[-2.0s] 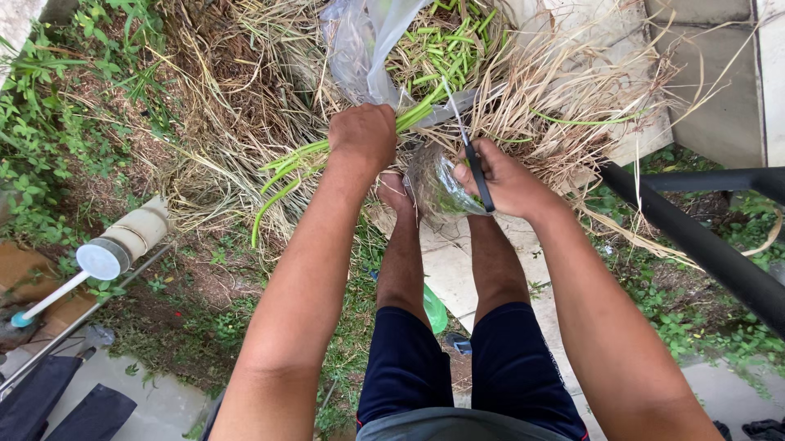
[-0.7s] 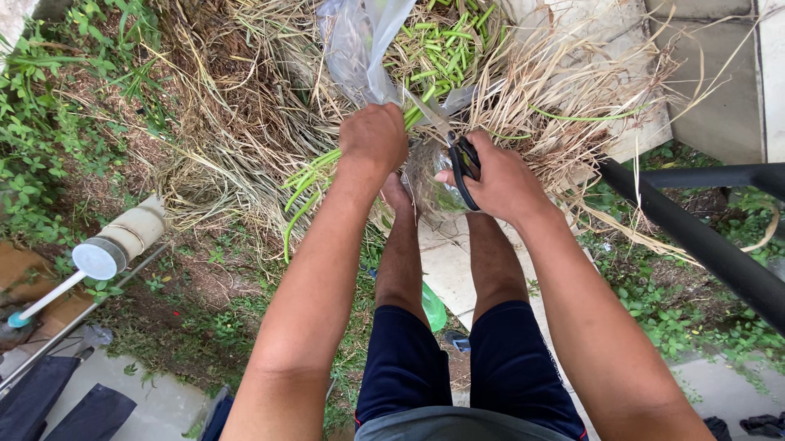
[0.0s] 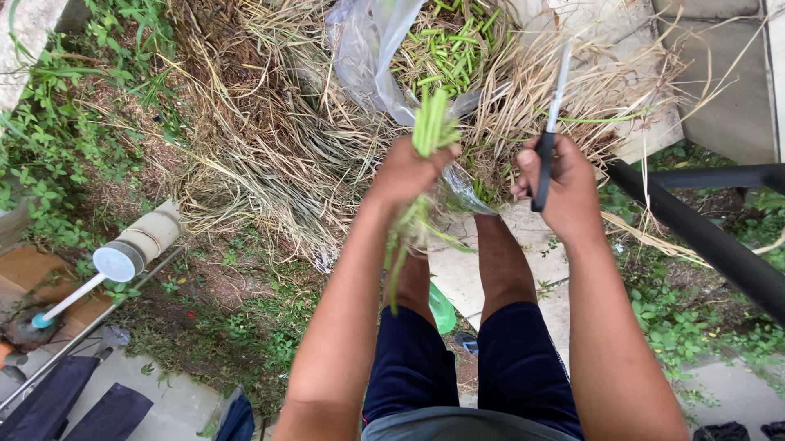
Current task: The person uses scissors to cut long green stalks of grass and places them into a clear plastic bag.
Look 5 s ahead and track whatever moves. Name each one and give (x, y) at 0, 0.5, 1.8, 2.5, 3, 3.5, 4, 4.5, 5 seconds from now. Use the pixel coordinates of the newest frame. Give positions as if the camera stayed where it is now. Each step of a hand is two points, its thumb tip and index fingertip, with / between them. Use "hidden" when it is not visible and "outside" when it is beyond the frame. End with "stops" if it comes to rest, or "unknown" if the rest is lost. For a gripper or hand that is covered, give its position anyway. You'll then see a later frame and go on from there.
black-handled scissors: (548, 135) (551, 170) (491, 142) (472, 138) (465, 142) (457, 150) (455, 161) (461, 150) (461, 158)
bunch of green stalks: (421, 172) (514, 149) (511, 141) stops
single green stalk: hidden hidden (453, 112) (423, 98) (423, 103) (426, 111) (415, 110) (426, 103) (428, 111)
left hand: (458, 152)/(451, 152) (501, 167)/(489, 135) (424, 130)/(437, 109) (404, 117)/(407, 105) (407, 119)/(408, 95) (418, 120)/(427, 100) (411, 112)/(415, 98) (425, 110)/(429, 101) (416, 112)/(425, 105)
right hand: (521, 152)/(527, 148) (525, 186)/(548, 175) (481, 173)/(475, 160) (457, 157)/(457, 160) (449, 165)/(454, 166) (444, 177)/(449, 172) (443, 184)/(450, 178) (448, 176)/(453, 175) (450, 185)/(455, 183)

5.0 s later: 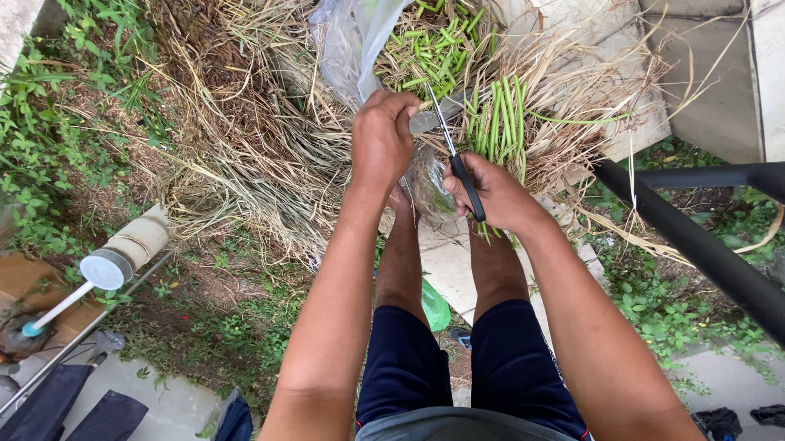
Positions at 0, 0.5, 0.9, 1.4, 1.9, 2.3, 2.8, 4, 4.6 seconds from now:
black-handled scissors: (454, 154) (514, 145) (536, 174) (536, 174) (492, 167) (483, 151) (468, 148) (486, 97) (567, 105)
single green stalk: hidden hidden hidden (466, 157) (438, 93) (443, 103) (439, 103) (443, 145) (501, 120)
left hand: (406, 108)/(416, 101) (425, 97)/(395, 43) (492, 164)/(475, 166) (472, 171)/(467, 161) (429, 111)/(433, 96) (438, 122)/(444, 111) (432, 105)/(433, 103) (443, 178)/(452, 172) (461, 133)/(448, 104)
right hand: (443, 182)/(448, 180) (494, 166)/(494, 166) (516, 194)/(515, 190) (516, 195)/(517, 191) (476, 196)/(481, 180) (469, 180)/(472, 173) (452, 183)/(460, 171) (450, 140)/(459, 122) (505, 118)/(530, 103)

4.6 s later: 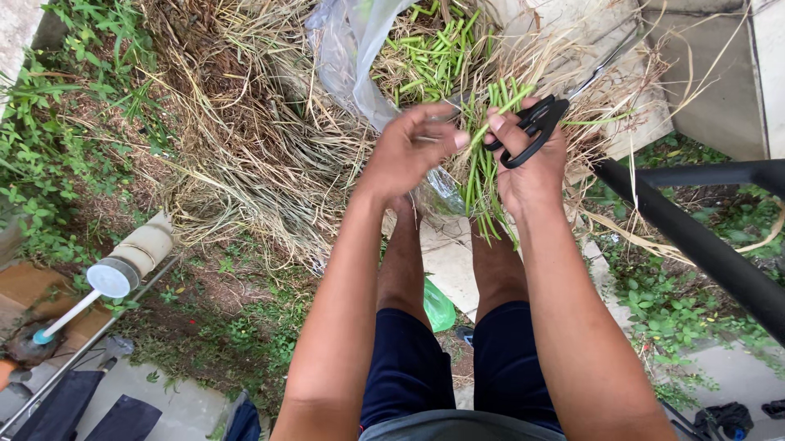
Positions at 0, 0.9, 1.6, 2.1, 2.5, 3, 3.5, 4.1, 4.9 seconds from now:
black-handled scissors: (558, 104) (460, 146) (448, 151) (443, 157) (446, 158) (439, 163) (439, 160) (524, 152) (516, 160)
single green stalk: (493, 121) (422, 106) (415, 110) (415, 110) (408, 109) (412, 122) (413, 123) hidden hidden
left hand: (454, 135)/(441, 107) (398, 122)/(400, 110) (397, 119)/(399, 106) (405, 116)/(404, 107) (401, 111)/(403, 107) (415, 117)/(418, 110) (415, 117)/(419, 114) (433, 120)/(425, 92) (442, 170)/(443, 162)
right hand: (497, 119)/(522, 103) (446, 178)/(452, 163) (435, 181)/(437, 172) (432, 185)/(433, 175) (432, 186)/(435, 176) (431, 193)/(433, 182) (427, 192)/(432, 181) (501, 173)/(501, 169) (495, 182)/(498, 176)

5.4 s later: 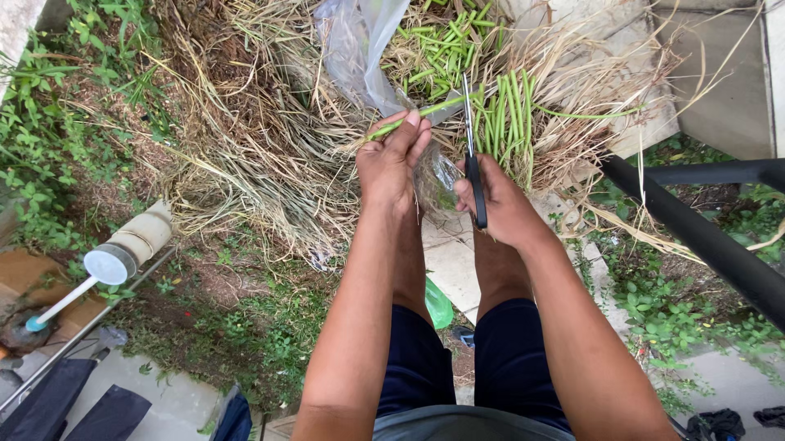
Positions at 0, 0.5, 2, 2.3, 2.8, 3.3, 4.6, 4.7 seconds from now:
black-handled scissors: (471, 153) (469, 148) (453, 158) (452, 151) (458, 158) (452, 155) (467, 150) (462, 158)
single green stalk: (420, 115) (402, 110) (401, 107) (401, 112) (402, 106) (407, 108) stops
left hand: (412, 119)/(408, 114) (397, 109)/(400, 105) (402, 111)/(399, 102) (409, 114)/(408, 101) (400, 108)/(402, 96) (399, 111)/(409, 101) (409, 113)/(409, 106) (408, 109)/(406, 103)
right hand: (455, 184)/(458, 169) (454, 174)/(454, 167) (442, 186)/(442, 175) (441, 181)/(443, 171) (448, 186)/(449, 178) (441, 185)/(443, 176) (451, 175)/(455, 169) (449, 188)/(454, 178)

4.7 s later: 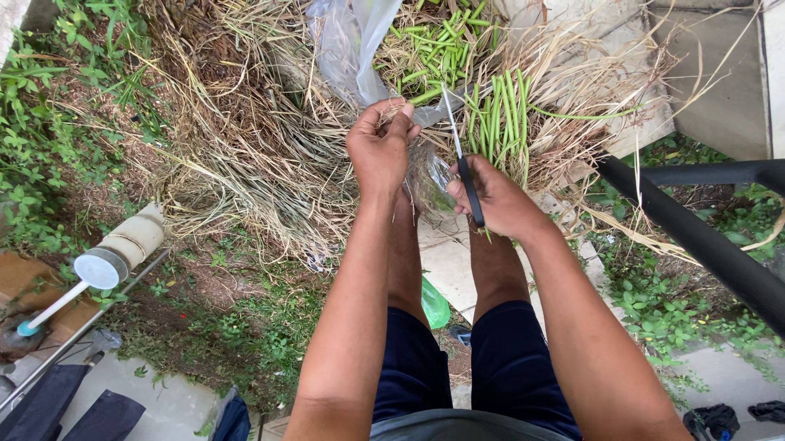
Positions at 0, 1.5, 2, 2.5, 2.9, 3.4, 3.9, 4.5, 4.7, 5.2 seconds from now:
black-handled scissors: (461, 157) (460, 147) (542, 171) (527, 183) (498, 189) (490, 216) (480, 137) (464, 145) (463, 144) (455, 148)
single green stalk: hidden hidden (479, 127) (485, 128) (457, 74) (433, 83) (427, 113) (420, 117) (412, 112) (413, 115)
left hand: (407, 107)/(405, 101) (422, 107)/(422, 100) (478, 145)/(473, 144) (487, 149)/(481, 147) (452, 119)/(446, 108) (414, 115)/(415, 105) (411, 126)/(412, 116) (411, 124)/(413, 112) stops
right hand: (449, 187)/(454, 177) (446, 176)/(449, 172) (519, 192)/(520, 186) (507, 207)/(508, 199) (484, 208)/(487, 211) (482, 238)/(491, 251) (468, 164)/(469, 161) (453, 172)/(454, 171) (451, 171)/(453, 170) (444, 176)/(449, 176)

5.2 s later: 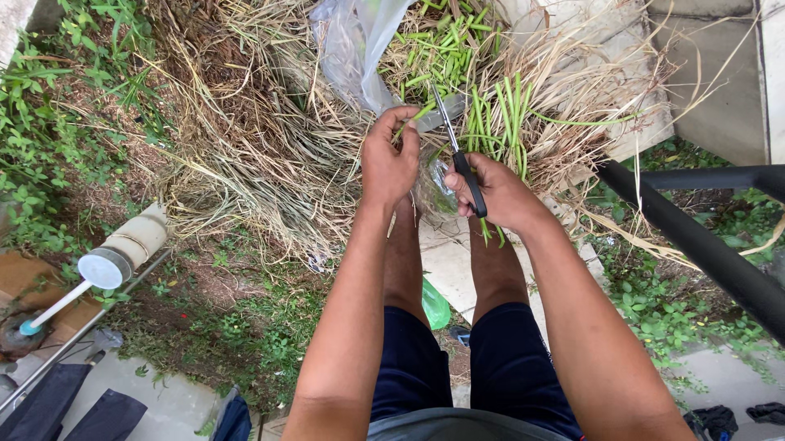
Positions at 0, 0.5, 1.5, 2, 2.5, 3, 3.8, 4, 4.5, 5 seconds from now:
black-handled scissors: (456, 151) (451, 155) (464, 158) (454, 161) (466, 157) (529, 172) (515, 175) (500, 168) (537, 122) (465, 161)
single green stalk: (415, 118) (423, 120) (425, 119) (434, 121) (422, 112) hidden hidden hidden hidden hidden
single green stalk: hidden hidden hidden hidden hidden hidden (456, 210) (446, 191) (448, 163) (419, 124)
left hand: (412, 123)/(414, 111) (418, 122)/(422, 117) (417, 119)/(415, 105) (432, 124)/(432, 121) (419, 113)/(418, 101) (476, 151)/(461, 148) (447, 217)/(447, 212) (457, 195)/(451, 199) (438, 172)/(442, 162) (398, 133)/(399, 129)
right hand: (445, 179)/(450, 179) (443, 184)/(444, 180) (452, 184)/(452, 179) (443, 188)/(444, 177) (452, 183)/(454, 179) (508, 193)/(508, 188) (481, 209)/(501, 172) (466, 212)/(479, 179) (479, 152)/(500, 134) (451, 189)/(454, 175)

